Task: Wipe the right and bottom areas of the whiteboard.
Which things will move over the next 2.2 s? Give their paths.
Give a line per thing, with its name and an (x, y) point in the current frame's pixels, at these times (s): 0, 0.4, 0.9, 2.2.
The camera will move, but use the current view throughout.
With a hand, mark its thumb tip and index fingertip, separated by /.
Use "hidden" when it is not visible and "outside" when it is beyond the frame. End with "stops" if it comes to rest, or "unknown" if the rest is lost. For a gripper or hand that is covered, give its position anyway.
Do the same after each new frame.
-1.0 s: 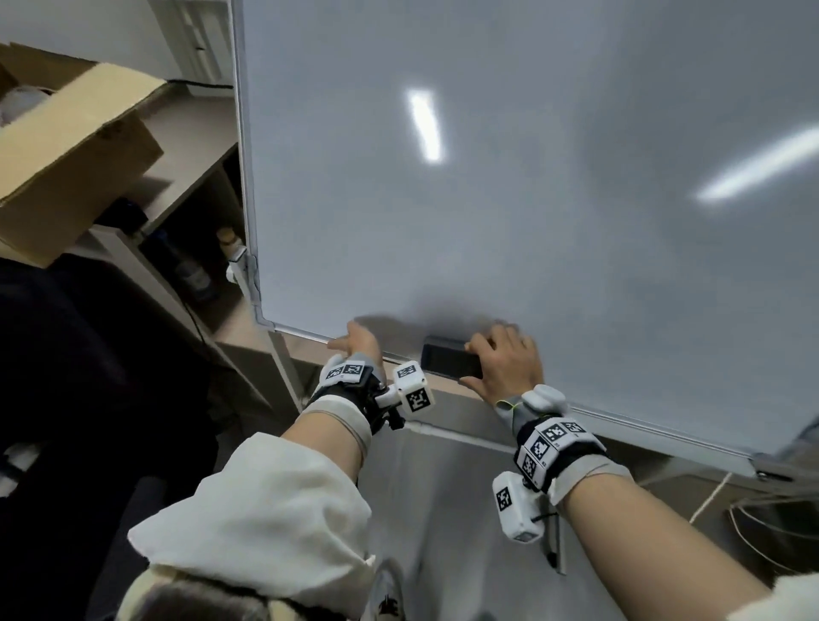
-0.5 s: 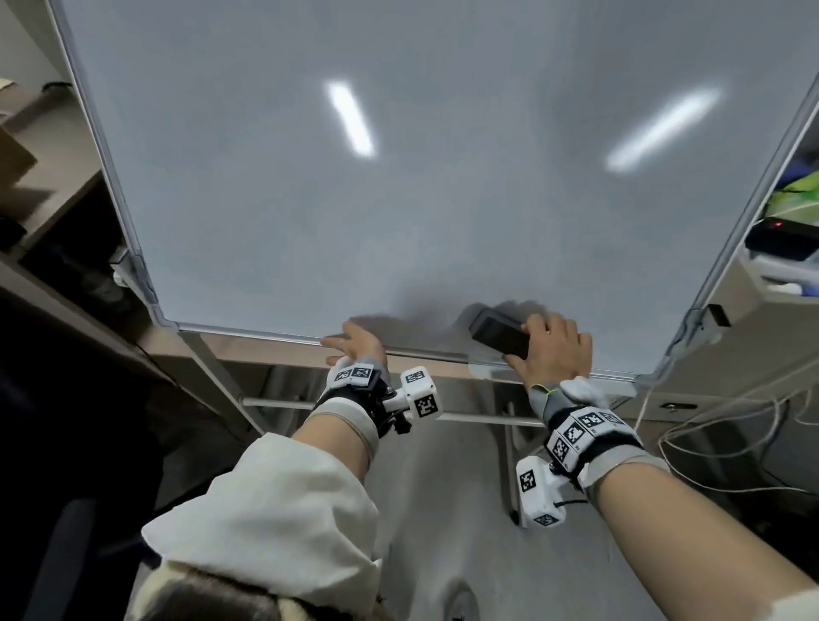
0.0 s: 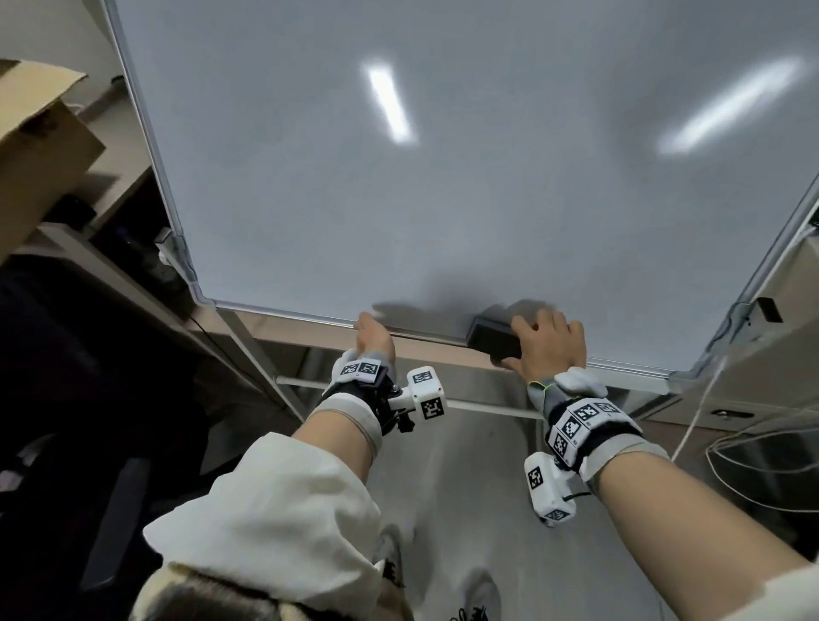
black whiteboard eraser: (498, 339) (455, 335) (373, 311) (552, 373)
left hand: (367, 313)/(378, 329) (328, 321)/(344, 330) (291, 318)/(316, 316) (432, 334)/(421, 343)
right hand: (500, 363)/(518, 331) (462, 372)/(478, 337) (379, 340)/(396, 312) (567, 372)/(555, 355)

